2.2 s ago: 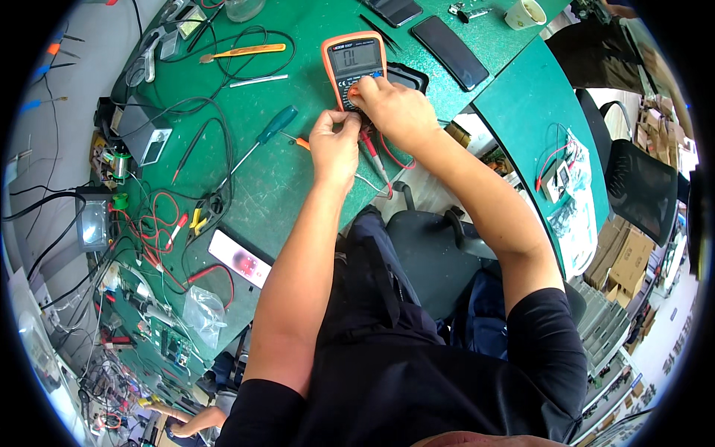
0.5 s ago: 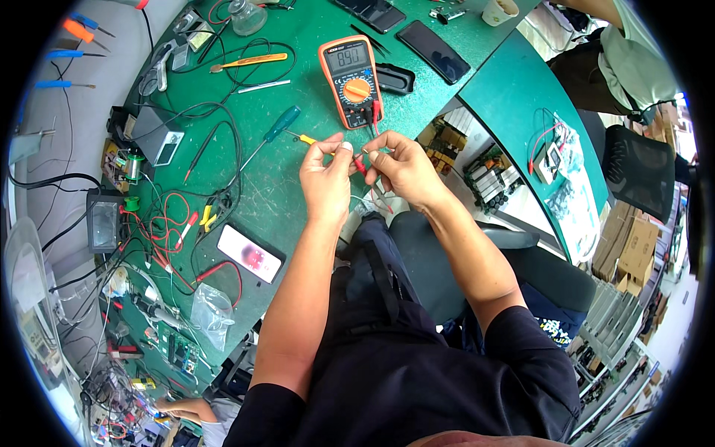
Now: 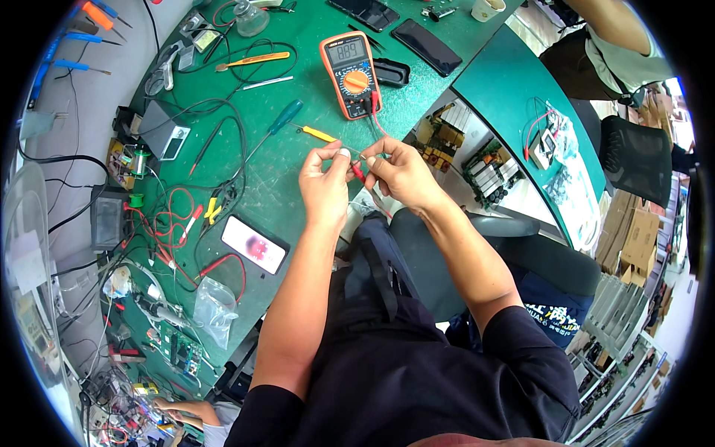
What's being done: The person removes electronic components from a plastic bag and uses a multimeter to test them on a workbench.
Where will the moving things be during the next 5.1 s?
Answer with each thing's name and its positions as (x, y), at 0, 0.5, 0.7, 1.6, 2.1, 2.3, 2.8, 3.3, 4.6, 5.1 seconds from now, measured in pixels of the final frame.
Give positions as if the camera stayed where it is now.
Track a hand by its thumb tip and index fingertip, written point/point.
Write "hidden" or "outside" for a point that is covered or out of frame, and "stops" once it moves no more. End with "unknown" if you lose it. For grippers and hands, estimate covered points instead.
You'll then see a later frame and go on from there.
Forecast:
red and black multimeter test probes: (362, 177) (354, 213) (351, 218) (361, 228) (361, 216) (360, 219) (360, 218) (359, 218) (314, 219) (308, 187)
white wire sensor component: (357, 203) (348, 241) (346, 251) (355, 258) (353, 243) (352, 245) (353, 243) (352, 242) (280, 257) (276, 202)
left hand: (344, 151)/(342, 153) (332, 190)/(331, 193) (330, 199)/(329, 202) (341, 205)/(339, 206) (344, 202)/(341, 201) (345, 207)/(341, 204) (344, 205)/(341, 201) (339, 203)/(338, 200) (232, 230)/(237, 227) (273, 252)/(249, 272)
right hand: (368, 160)/(363, 161) (357, 200)/(351, 197) (354, 211)/(349, 207) (365, 220)/(361, 217) (368, 210)/(364, 208) (369, 211)/(364, 208) (371, 208)/(365, 204) (368, 209)/(363, 206) (303, 249)/(312, 229) (294, 214)/(306, 214)

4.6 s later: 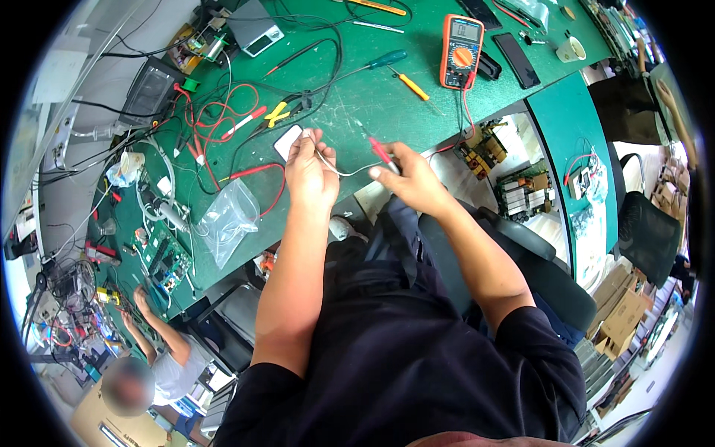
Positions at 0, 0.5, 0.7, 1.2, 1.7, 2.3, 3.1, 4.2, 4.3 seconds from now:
red and black multimeter test probes: (383, 155) (384, 127) (396, 127) (406, 120) (405, 128) (408, 127) (404, 134) (431, 142) (430, 141)
white wire sensor component: (343, 174) (355, 124) (360, 118) (370, 110) (372, 114) (378, 102) (367, 115) (407, 118) (406, 116)
smartphone with lit screen: (293, 146) (307, 160) (307, 160) (306, 161) (316, 161) (495, 279) outside (328, 166) (327, 166)
left hand: (304, 131)/(309, 131) (324, 175)/(285, 192) (349, 171)/(300, 193) (341, 177)/(300, 193) (336, 188)/(325, 184) (427, 361)/(412, 266) outside (345, 227)/(304, 191) (345, 223)/(305, 188)
right hand: (374, 172)/(384, 160) (370, 141)/(379, 147) (381, 136)/(386, 145) (391, 130)/(395, 142) (388, 135)/(390, 144) (390, 132)/(389, 140) (387, 141)/(386, 148) (414, 145)/(412, 152) (414, 145)/(412, 152)

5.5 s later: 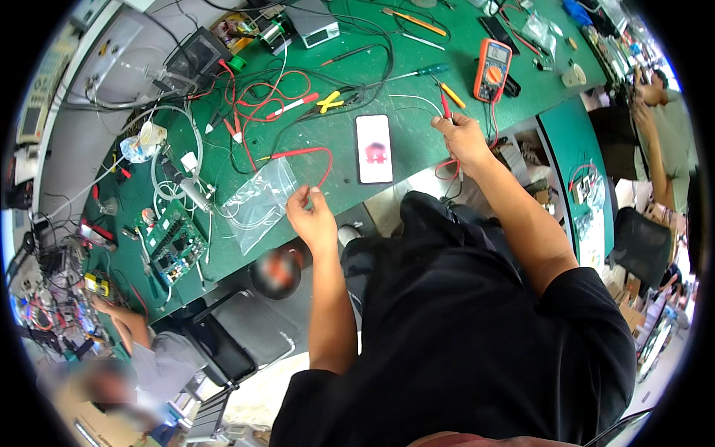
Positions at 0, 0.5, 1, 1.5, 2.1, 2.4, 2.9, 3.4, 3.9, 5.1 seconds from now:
red and black multimeter test probes: (447, 112) (433, 124) (432, 116) (457, 107) (393, 149) (350, 160) (342, 167) (333, 174) (344, 171) (456, 139)
white wire sensor component: (421, 99) (413, 105) (414, 112) (419, 122) stops
clear plastic bag of wire components: (259, 203) (259, 203) (259, 203) (265, 196) (269, 182) (306, 171) (305, 177) (310, 184) (309, 180) (309, 193)
left hand: (315, 190)/(306, 190) (338, 176)/(329, 174) (321, 195)/(309, 195) (269, 226)/(241, 232) (274, 216)/(252, 204) (304, 201)/(286, 187) (306, 200)/(286, 186) (315, 201)/(299, 189) (310, 200)/(294, 185) (347, 228)/(334, 216)
right hand: (435, 121)/(437, 129) (426, 132)/(437, 120) (429, 128)/(437, 116) (456, 120)/(456, 115) (395, 164)/(393, 158) (350, 175)/(349, 174) (336, 187)/(338, 183) (327, 197)/(330, 186) (339, 185)/(338, 177) (453, 140)/(456, 128)

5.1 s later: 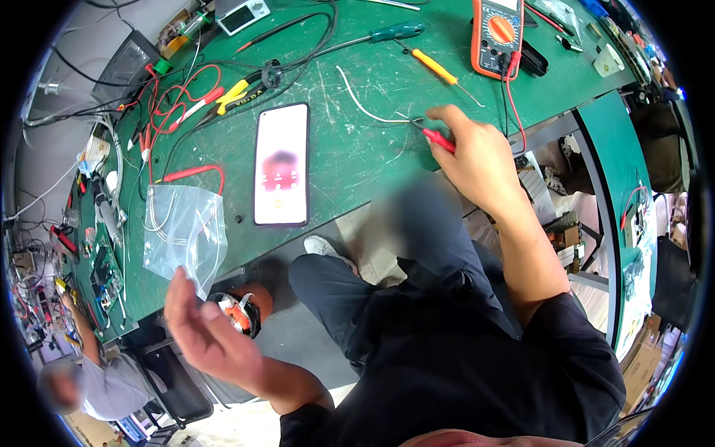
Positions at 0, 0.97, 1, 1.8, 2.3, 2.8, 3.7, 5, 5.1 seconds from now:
red and black multimeter test probes: (440, 140) (508, 103) (507, 99) (486, 115) (470, 182) (409, 228) (442, 197) (384, 246) (389, 248)
white wire sensor component: (363, 108) (420, 135) (411, 125) (394, 133) stops
smartphone with lit screen: (281, 164) (281, 164) (281, 164) (281, 164) (280, 171) (320, 207) (337, 190) (336, 178) (336, 177)
left hand: (204, 304)/(180, 281) (430, 150)/(420, 141) (425, 145)/(413, 138) (353, 101)/(323, 82) (307, 228)/(241, 216) (373, 256)/(279, 251) (321, 244)/(339, 223) (321, 240)/(337, 232) (318, 241)/(339, 229)
right hand: (434, 142)/(440, 119) (474, 111)/(471, 107) (474, 107)/(471, 104) (465, 121)/(469, 124) (449, 201)/(450, 186) (391, 247)/(388, 226) (419, 207)/(413, 201) (376, 251)/(372, 235) (375, 251)/(373, 236)

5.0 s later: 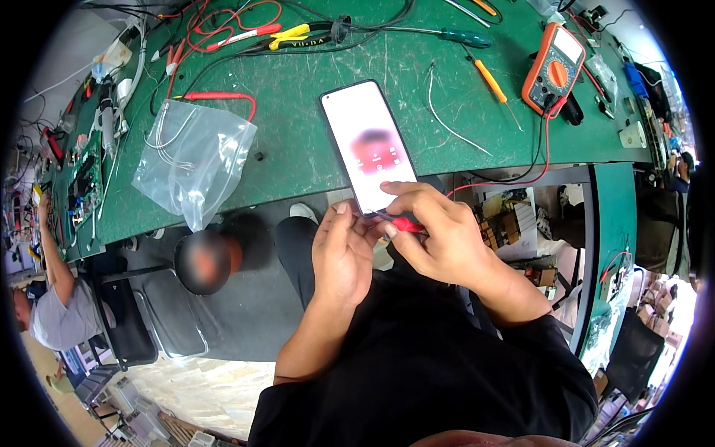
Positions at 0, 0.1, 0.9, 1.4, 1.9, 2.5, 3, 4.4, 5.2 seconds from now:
red and black multimeter test probes: (407, 225) (414, 228) (467, 133) (439, 259) (464, 237) (409, 289) (416, 288) (422, 306) (412, 297)
white wire sensor component: (444, 125) (444, 125) (435, 116) (425, 116) stops
smartphone with lit screen: (369, 148) (369, 146) (363, 179) (359, 199) (382, 208) (390, 203) (393, 202) (393, 195) (412, 190)
left hand: (341, 202)/(358, 198) (338, 203)/(361, 196) (318, 208)/(376, 182) (308, 235)/(379, 200) (318, 237)/(394, 206) (339, 245)/(389, 199) (344, 248)/(386, 197) (339, 213)/(395, 182) (354, 219)/(403, 189)
right hand: (396, 228)/(399, 211) (398, 227)/(403, 211) (464, 140)/(475, 136) (433, 263)/(409, 249) (454, 231)/(439, 205) (408, 282)/(399, 266) (412, 281)/(404, 265) (418, 294)/(413, 281) (416, 286)/(405, 273)

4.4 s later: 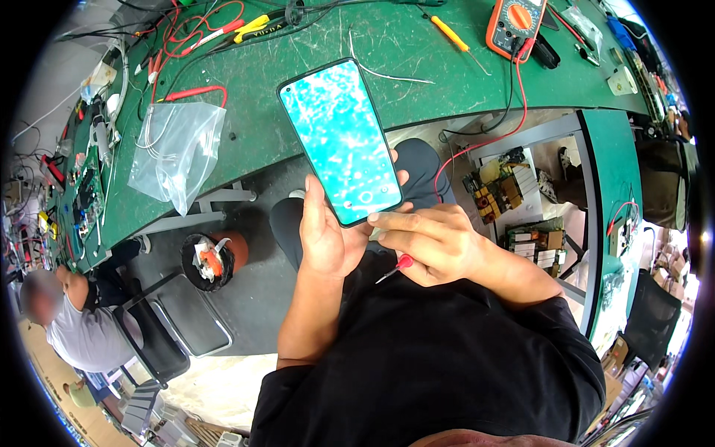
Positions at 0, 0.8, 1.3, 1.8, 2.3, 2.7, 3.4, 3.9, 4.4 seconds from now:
red and black multimeter test probes: (403, 263) (384, 249) (424, 194) (436, 190) (436, 203) (432, 208) (442, 205) (456, 161) (460, 164)
smartphone with lit screen: (341, 142) (358, 137) (359, 145) (359, 143) (352, 139) (354, 139) (359, 140) (379, 149) (379, 149)
left hand: (303, 173)/(359, 140) (318, 177)/(369, 147) (322, 179)/(360, 147) (317, 177)/(366, 147) (309, 172)/(365, 143) (311, 174)/(368, 141) (312, 173)/(372, 146) (334, 180)/(385, 155) (334, 180)/(384, 153)
right hand: (400, 252)/(389, 235) (390, 239)/(371, 223) (429, 181)/(409, 159) (436, 181)/(422, 166) (434, 195)/(419, 178) (433, 198)/(414, 184) (441, 192)/(420, 176) (459, 157)/(438, 124) (450, 155)/(443, 127)

